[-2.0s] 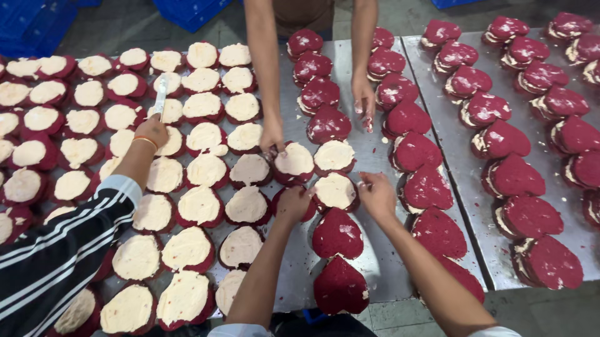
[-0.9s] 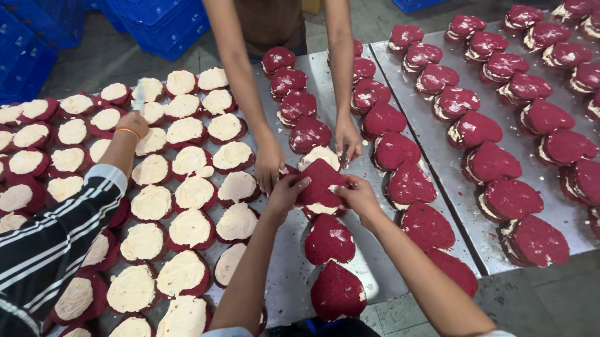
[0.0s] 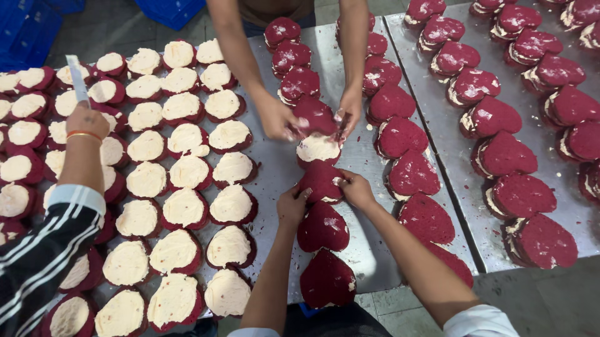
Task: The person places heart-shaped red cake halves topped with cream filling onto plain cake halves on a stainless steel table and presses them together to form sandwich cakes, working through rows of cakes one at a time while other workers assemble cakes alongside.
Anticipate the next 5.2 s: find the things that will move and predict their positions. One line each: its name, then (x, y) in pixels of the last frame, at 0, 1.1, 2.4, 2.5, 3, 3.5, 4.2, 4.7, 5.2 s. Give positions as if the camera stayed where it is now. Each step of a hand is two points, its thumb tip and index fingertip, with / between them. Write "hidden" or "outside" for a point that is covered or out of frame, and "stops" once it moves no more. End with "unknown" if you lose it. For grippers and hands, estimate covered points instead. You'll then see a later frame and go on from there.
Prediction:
cream-topped red heart cake half: (175, 300) (192, 283) (243, 275) (242, 277) (247, 277) hidden hidden hidden hidden
plain red heart cake half: hidden hidden (192, 286) (192, 286) (203, 280) (207, 307) (248, 277) (241, 282) (237, 291)
left hand: (309, 190)/(303, 183) (180, 294)/(175, 292) (215, 292)/(224, 285) (212, 292)/(220, 290) (212, 288)/(179, 270) (201, 315)/(194, 294) (241, 277)/(231, 266) (238, 279)/(234, 270) (204, 283)/(212, 282)
right hand: (339, 180)/(338, 167) (217, 290)/(216, 279) (266, 282)/(268, 266) (267, 285)/(267, 269) (291, 284)/(293, 272) (227, 312)/(229, 285) (263, 278)/(277, 263) (247, 289)/(259, 262) (224, 273)/(234, 254)

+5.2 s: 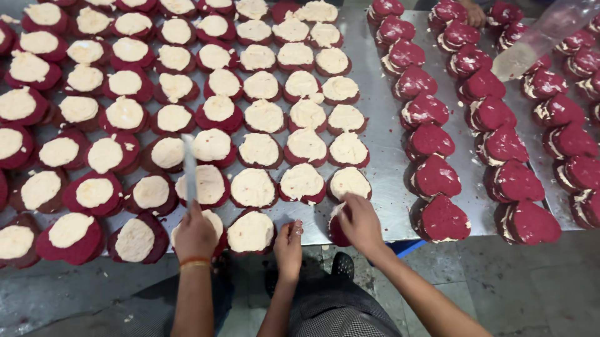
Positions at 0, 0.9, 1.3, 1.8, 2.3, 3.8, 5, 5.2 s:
cream-topped red heart cake half: (302, 182) (311, 174) (340, 170) (346, 183) (346, 183) hidden hidden hidden
plain red heart cake half: hidden hidden (283, 188) (283, 188) (310, 188) (343, 184) stops
cream-topped red heart cake half: (306, 144) (306, 144) (306, 144) (306, 144) (306, 144) (306, 144) (308, 143) (328, 130)
left hand: (297, 224)/(299, 226) (250, 157)/(246, 153) (308, 164)/(316, 172) (310, 183)/(298, 182) (311, 190)/(302, 169) (331, 193)/(321, 181) (282, 176)/(298, 175) (298, 140)/(309, 132)
right hand: (336, 211)/(344, 196) (333, 182)/(329, 170) (355, 180)/(354, 170) (364, 194)/(364, 181) (377, 206)/(375, 200) (358, 190)/(356, 175) (325, 144)/(329, 138) (355, 139)/(352, 123)

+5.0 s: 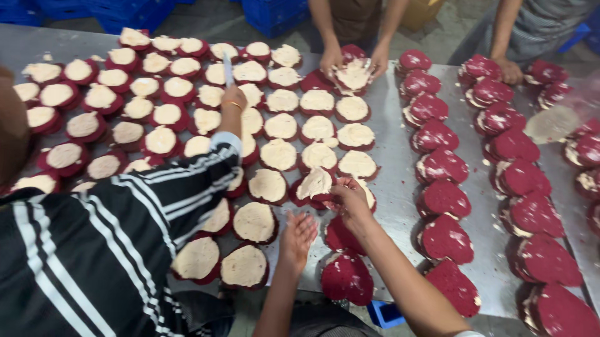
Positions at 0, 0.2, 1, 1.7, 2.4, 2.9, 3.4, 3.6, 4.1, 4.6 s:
cream-topped red heart cake half: (315, 184) (335, 175) (354, 193) (354, 193) hidden hidden hidden hidden hidden hidden
plain red heart cake half: hidden hidden (302, 192) (317, 192) (354, 185) (358, 189) (354, 184) stops
left hand: (288, 213)/(306, 213) (304, 181)/(319, 175) (322, 199)/(317, 188) (316, 198)/(303, 190) (342, 184)/(336, 173) (334, 199)/(327, 191) (327, 203)/(324, 200) (311, 207)/(311, 206) (315, 172)/(300, 171) (314, 159)/(313, 158)
right hand: (332, 188)/(337, 182) (362, 188)/(360, 171) (377, 217)/(380, 200) (389, 240)/(390, 232) (365, 193)/(370, 181) (360, 202)/(368, 182) (344, 183)/(346, 173) (323, 172)/(325, 171) (327, 169)/(329, 167) (363, 201)/(361, 194)

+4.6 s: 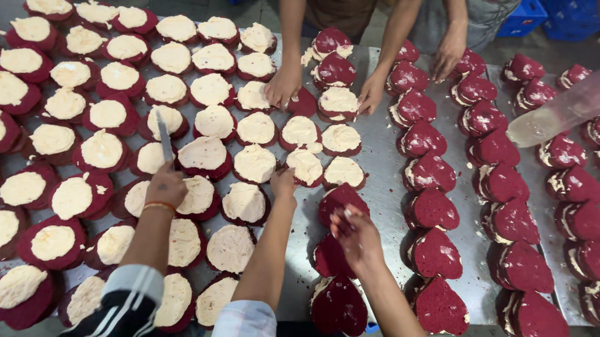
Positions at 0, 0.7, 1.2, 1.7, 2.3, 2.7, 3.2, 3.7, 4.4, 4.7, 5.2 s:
cream-topped red heart cake half: (304, 166) (300, 165) (304, 165) (299, 160) (347, 154) (344, 166) (343, 169) (343, 169) hidden hidden hidden
plain red heart cake half: hidden hidden hidden hidden (292, 166) (292, 166) (305, 169) (314, 163) (344, 164) stops
left hand: (295, 163)/(293, 160) (281, 164)/(282, 159) (281, 150)/(290, 152) (271, 157)/(284, 155) (321, 130)/(338, 144) (329, 141)/(331, 162) (309, 167)/(290, 151) (311, 169)/(305, 159) (339, 160)/(330, 146) (337, 170)/(327, 158) (311, 156)/(308, 151)
right hand: (351, 216)/(348, 206) (383, 257)/(376, 252) (378, 255)/(370, 249) (385, 240)/(377, 235) (376, 142)/(359, 147) (362, 156)/(358, 160) (378, 181)/(381, 178) (378, 226)/(375, 219) (354, 160)/(361, 151) (357, 171)/(362, 157) (331, 185)/(334, 162)

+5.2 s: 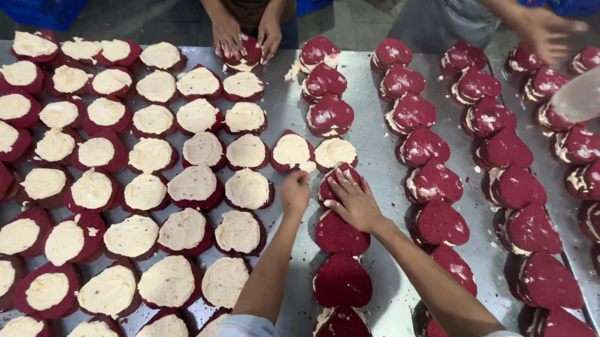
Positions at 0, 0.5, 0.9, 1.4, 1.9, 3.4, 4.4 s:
cream-topped red heart cake half: (291, 151) (291, 151) (297, 146) (338, 117) (336, 143) hidden hidden
plain red heart cake half: hidden hidden hidden (283, 151) (283, 151) (328, 149) (332, 149)
left hand: (307, 173)/(304, 168) (286, 150)/(270, 156) (286, 144)/(285, 141) (316, 124)/(319, 116) (329, 129)/(330, 132) (336, 145)/(330, 132) (332, 157)/(316, 147)
right hand: (330, 203)/(332, 178) (363, 255)/(363, 244) (369, 263)/(368, 254) (384, 146)/(372, 142) (353, 129)/(348, 130) (351, 166)/(359, 145) (341, 152)/(343, 134)

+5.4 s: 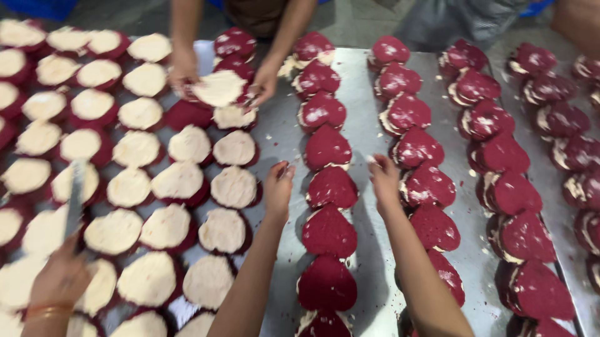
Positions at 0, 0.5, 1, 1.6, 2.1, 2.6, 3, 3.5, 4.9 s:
cream-topped red heart cake half: (142, 328) (142, 328) (160, 319) (160, 320) (199, 322) (218, 312) (222, 317) (222, 317) hidden
plain red heart cake half: hidden hidden hidden hidden (148, 321) (148, 321) (154, 318) (159, 333) (203, 326)
left hand: (292, 167)/(288, 161) outside (142, 329)/(147, 318) (134, 332)/(153, 323) (145, 329)/(194, 307) (184, 304)/(206, 307) (178, 317)/(169, 308) (171, 325)/(154, 310) (213, 320)/(207, 301)
right hand: (370, 158)/(373, 153) (269, 279)/(264, 274) (191, 321)/(188, 306) (182, 328)/(187, 310) (229, 327)/(222, 305) (247, 314)/(245, 294) (276, 306)/(275, 294) (289, 333)/(292, 323) outside/(219, 310)

